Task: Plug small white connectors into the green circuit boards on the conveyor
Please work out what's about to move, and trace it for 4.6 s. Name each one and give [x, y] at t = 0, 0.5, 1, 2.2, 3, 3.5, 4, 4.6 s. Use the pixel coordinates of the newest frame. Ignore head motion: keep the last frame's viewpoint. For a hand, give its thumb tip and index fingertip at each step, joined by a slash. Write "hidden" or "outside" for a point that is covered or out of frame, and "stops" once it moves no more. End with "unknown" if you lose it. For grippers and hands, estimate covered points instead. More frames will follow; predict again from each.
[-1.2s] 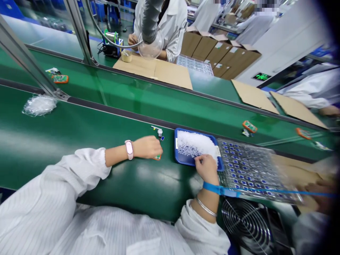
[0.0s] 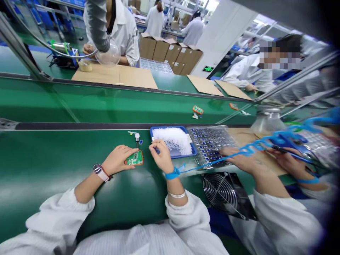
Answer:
green circuit board in orange case: [134, 159] [129, 110] [112, 110] [75, 104] stops
left hand: [135, 169]/[139, 152] [130, 117]/[120, 103] [124, 120]/[123, 110] [128, 149]/[129, 145] stops
right hand: [152, 147]/[151, 148] [176, 152]/[171, 150] [177, 151]/[172, 151] [184, 142]/[184, 139] [183, 142]/[182, 142] [176, 150]/[174, 149] [182, 151]/[176, 150] [183, 151]/[177, 151]

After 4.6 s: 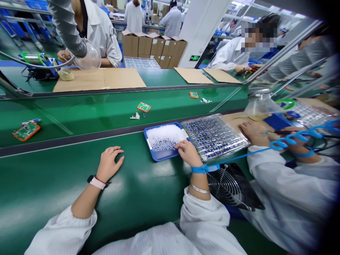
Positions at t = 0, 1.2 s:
left hand: [123, 156]/[124, 153] [126, 153]/[127, 159]

